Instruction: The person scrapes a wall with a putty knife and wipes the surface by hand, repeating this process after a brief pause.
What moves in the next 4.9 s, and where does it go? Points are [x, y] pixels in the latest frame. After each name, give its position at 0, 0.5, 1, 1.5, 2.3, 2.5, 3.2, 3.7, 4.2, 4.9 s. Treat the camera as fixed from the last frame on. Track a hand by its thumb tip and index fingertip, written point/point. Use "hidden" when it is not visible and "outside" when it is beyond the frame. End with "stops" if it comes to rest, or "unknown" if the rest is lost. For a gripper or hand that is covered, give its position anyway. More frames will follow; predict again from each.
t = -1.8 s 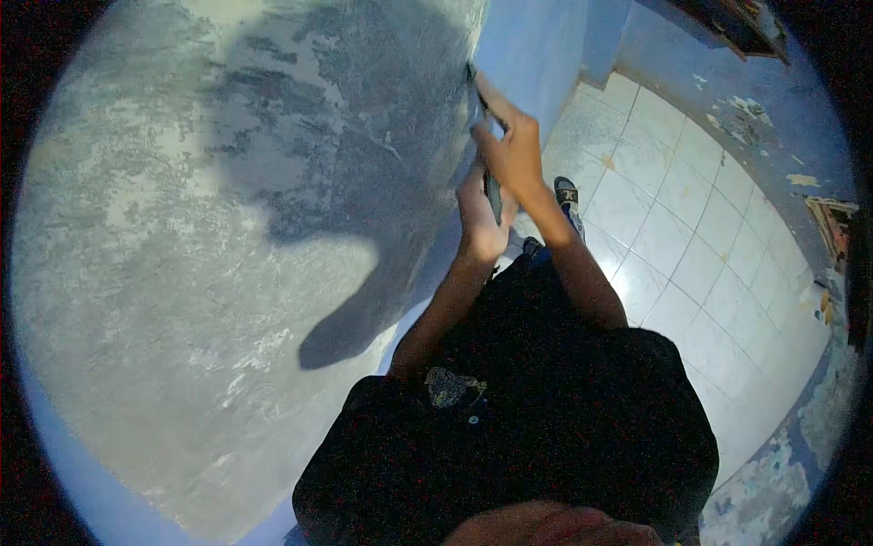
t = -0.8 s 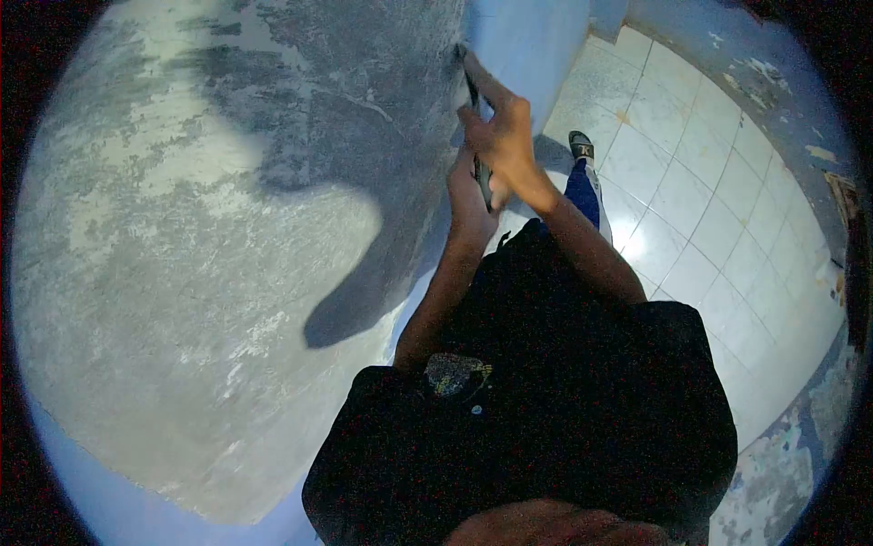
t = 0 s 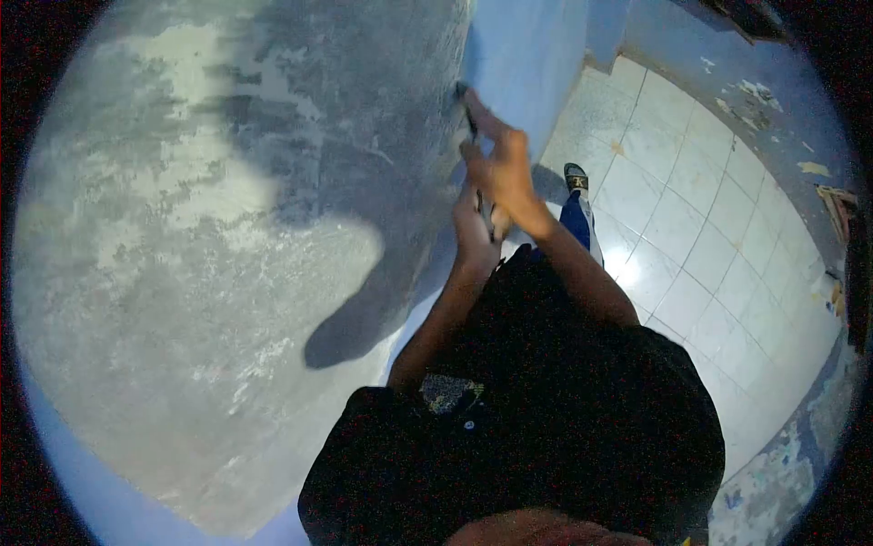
metal putty knife with black handle: [476, 150] [486, 156] [479, 148] [492, 139] [487, 146] [486, 139] [495, 134] [489, 129] [490, 141] [478, 144]
left hand: [473, 175]/[496, 185] [479, 178]/[502, 187] [472, 172]/[494, 188] [483, 160]/[504, 164] [484, 173]/[507, 178] [479, 162]/[499, 166] [488, 163]/[510, 166] [481, 155]/[509, 164] [486, 157]/[512, 161] [470, 163]/[497, 177]
right hand: [476, 139]/[473, 93] [477, 143]/[476, 98] [474, 139]/[474, 94] [477, 129]/[482, 86] [477, 131]/[477, 87] [473, 129]/[473, 87] [482, 122]/[479, 80] [481, 120]/[476, 76] [482, 122]/[475, 73] [467, 123]/[470, 80]

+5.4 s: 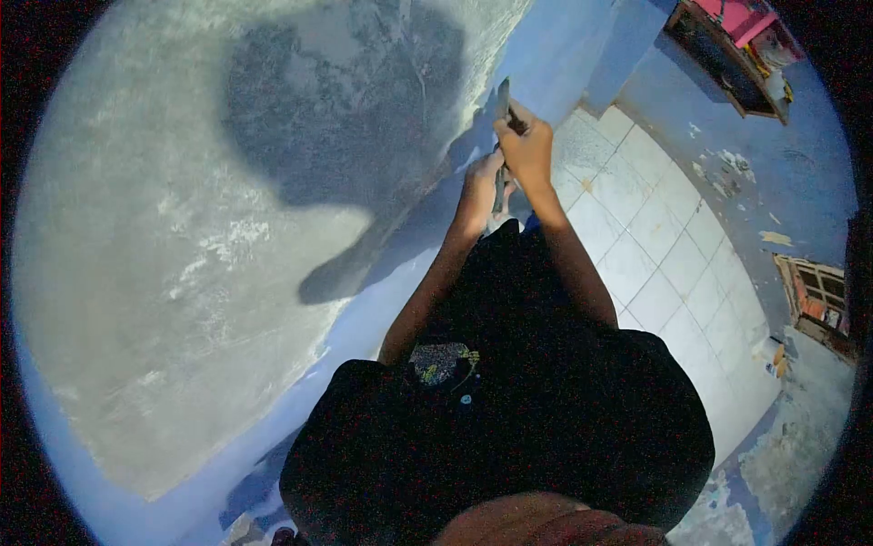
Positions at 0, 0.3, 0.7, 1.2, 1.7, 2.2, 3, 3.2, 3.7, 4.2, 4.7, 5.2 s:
metal putty knife with black handle: [501, 136] [469, 165] [458, 195] [474, 163] [472, 156] [459, 150] [471, 142] [478, 141] [472, 145] [484, 145] stops
left hand: [498, 146]/[509, 172] [470, 184]/[481, 203] [460, 215]/[473, 231] [471, 187]/[481, 198] [455, 177]/[479, 188] [442, 179]/[454, 187] [460, 163]/[477, 171] [467, 161]/[489, 164] [465, 163]/[483, 169] [472, 166]/[487, 175] [474, 163]/[492, 170] [480, 161]/[495, 174]
right hand: [498, 118]/[500, 100] [468, 161]/[468, 137] [452, 192]/[456, 157] [472, 150]/[479, 117] [470, 148]/[478, 114] [452, 150]/[469, 115] [472, 140]/[480, 110] [476, 137]/[482, 114] [478, 139]/[482, 109] [479, 143]/[483, 118] [484, 135]/[488, 110] [485, 134]/[488, 108]

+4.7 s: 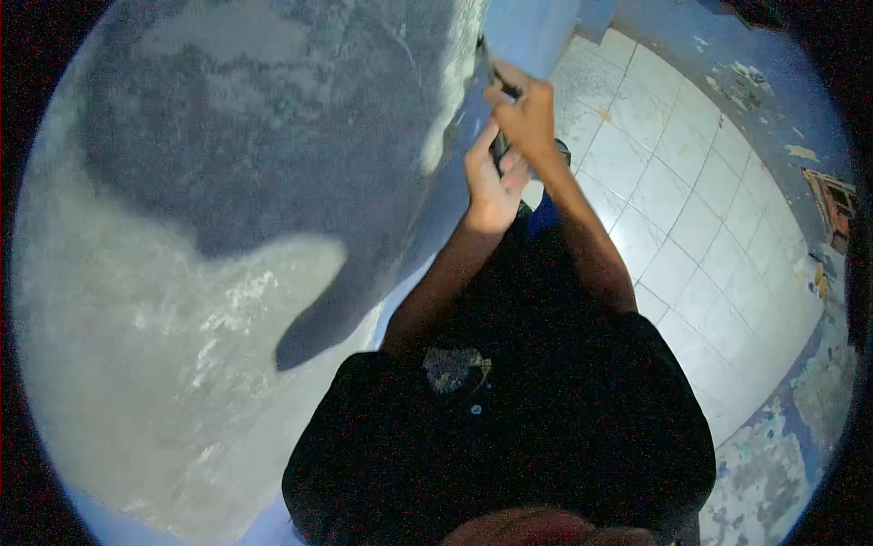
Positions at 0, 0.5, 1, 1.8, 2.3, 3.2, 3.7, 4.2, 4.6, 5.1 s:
metal putty knife with black handle: [494, 98] [494, 102] [511, 80] [485, 105] [501, 70] outside [574, 3] [632, 140] [641, 178] [648, 227]
left hand: [490, 126]/[514, 130] [498, 123]/[519, 135] [511, 104]/[529, 122] [502, 149]/[505, 154] [487, 115]/[514, 132] outside outside [497, 230]/[502, 226] [507, 350]/[511, 350] [524, 284]/[527, 278]
right hand: [494, 91]/[489, 61] [495, 90]/[490, 59] [503, 72]/[500, 44] [483, 100]/[479, 84] [497, 54]/[498, 38] outside [602, 30]/[597, 38] [636, 152]/[641, 156] [651, 260]/[651, 263] [645, 233]/[650, 240]

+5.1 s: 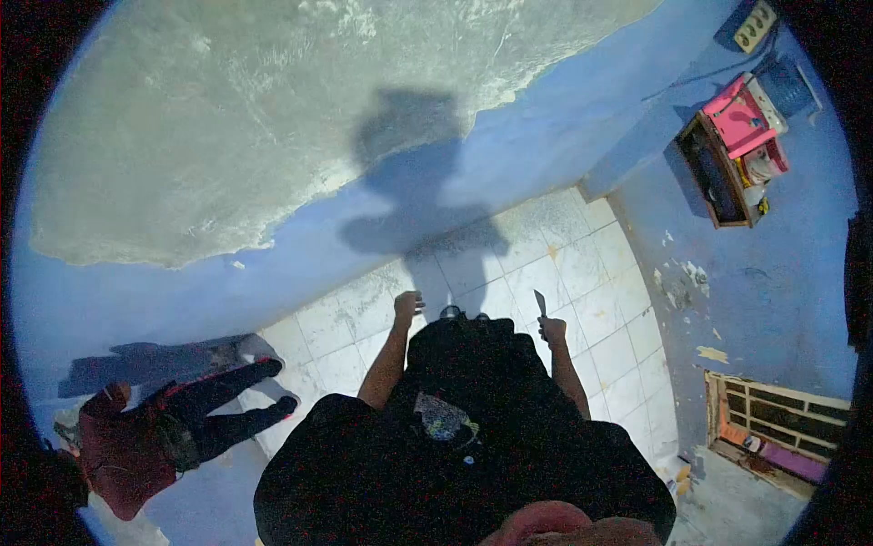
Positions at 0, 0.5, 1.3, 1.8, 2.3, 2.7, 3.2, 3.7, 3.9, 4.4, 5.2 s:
metal putty knife with black handle: [543, 313] [530, 268] [491, 161] [467, 144] [466, 142] [467, 141] [463, 145] stops
left hand: [416, 291]/[420, 292] [410, 343]/[411, 344] [448, 155]/[470, 168] [467, 117]/[481, 130] [470, 115]/[468, 128] stops
right hand: [538, 316]/[539, 324] [537, 383]/[541, 389] [491, 182]/[494, 172] [463, 160]/[466, 155] [461, 159]/[464, 156] [463, 160]/[467, 157] [461, 160]/[465, 154] stops

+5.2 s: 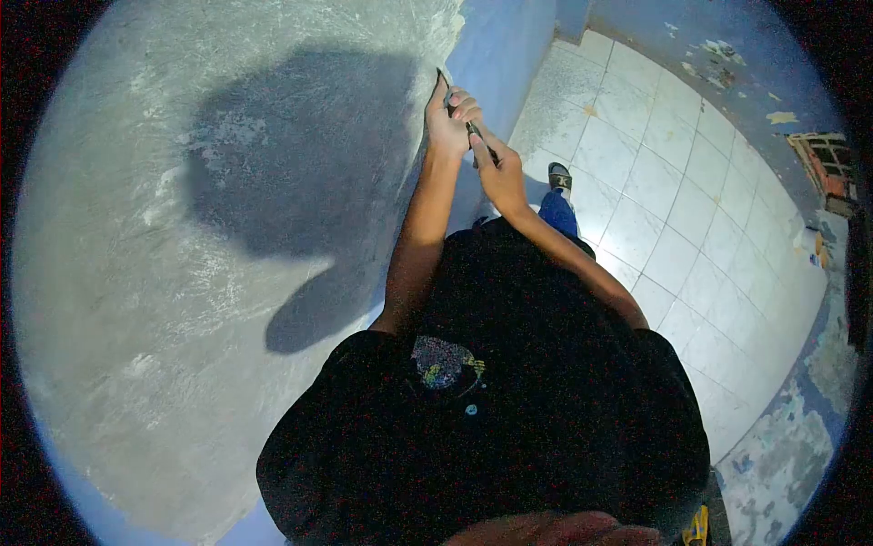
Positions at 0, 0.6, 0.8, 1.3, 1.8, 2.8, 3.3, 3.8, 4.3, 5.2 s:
metal putty knife with black handle: [464, 117] [465, 107] [458, 111] [470, 93] [467, 104] [467, 103] [467, 102] [458, 108] [462, 109] [466, 104]
left hand: [435, 77]/[448, 95] [437, 67]/[452, 87] [433, 68]/[449, 91] [440, 56]/[453, 81] [436, 62]/[450, 83] [439, 63]/[452, 82] [438, 63]/[453, 83] [433, 71]/[441, 88] stops
right hand: [474, 140]/[475, 124] [478, 128]/[476, 123] [475, 129]/[474, 121] [477, 112]/[477, 108] [477, 121]/[475, 114] stops

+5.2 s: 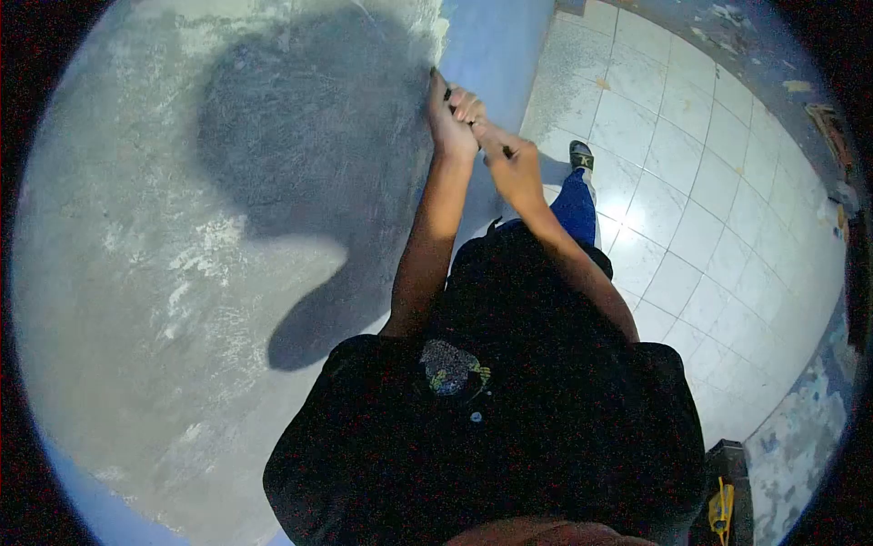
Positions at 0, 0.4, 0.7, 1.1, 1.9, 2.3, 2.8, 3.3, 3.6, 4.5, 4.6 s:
metal putty knife with black handle: [465, 116] [458, 119] [458, 118] [469, 105] [459, 115] [467, 101] [458, 113] [466, 95] [464, 102] [476, 98] [470, 109]
left hand: [427, 82]/[443, 93] [429, 76]/[442, 98] [426, 85]/[437, 101] [431, 73]/[449, 91] [429, 76]/[443, 96] [430, 70]/[445, 83] [426, 74]/[437, 92] [434, 67]/[444, 84] [429, 67]/[441, 88] [444, 62]/[462, 76] [439, 64]/[457, 77]
right hand: [482, 134]/[479, 143] [479, 136]/[476, 135] [479, 131]/[475, 131] [483, 127]/[479, 133] [482, 130]/[479, 127] [481, 124]/[480, 125] [477, 127]/[477, 125] [480, 118]/[481, 124] [483, 123]/[484, 131] [491, 115]/[483, 126] [486, 114]/[480, 128]

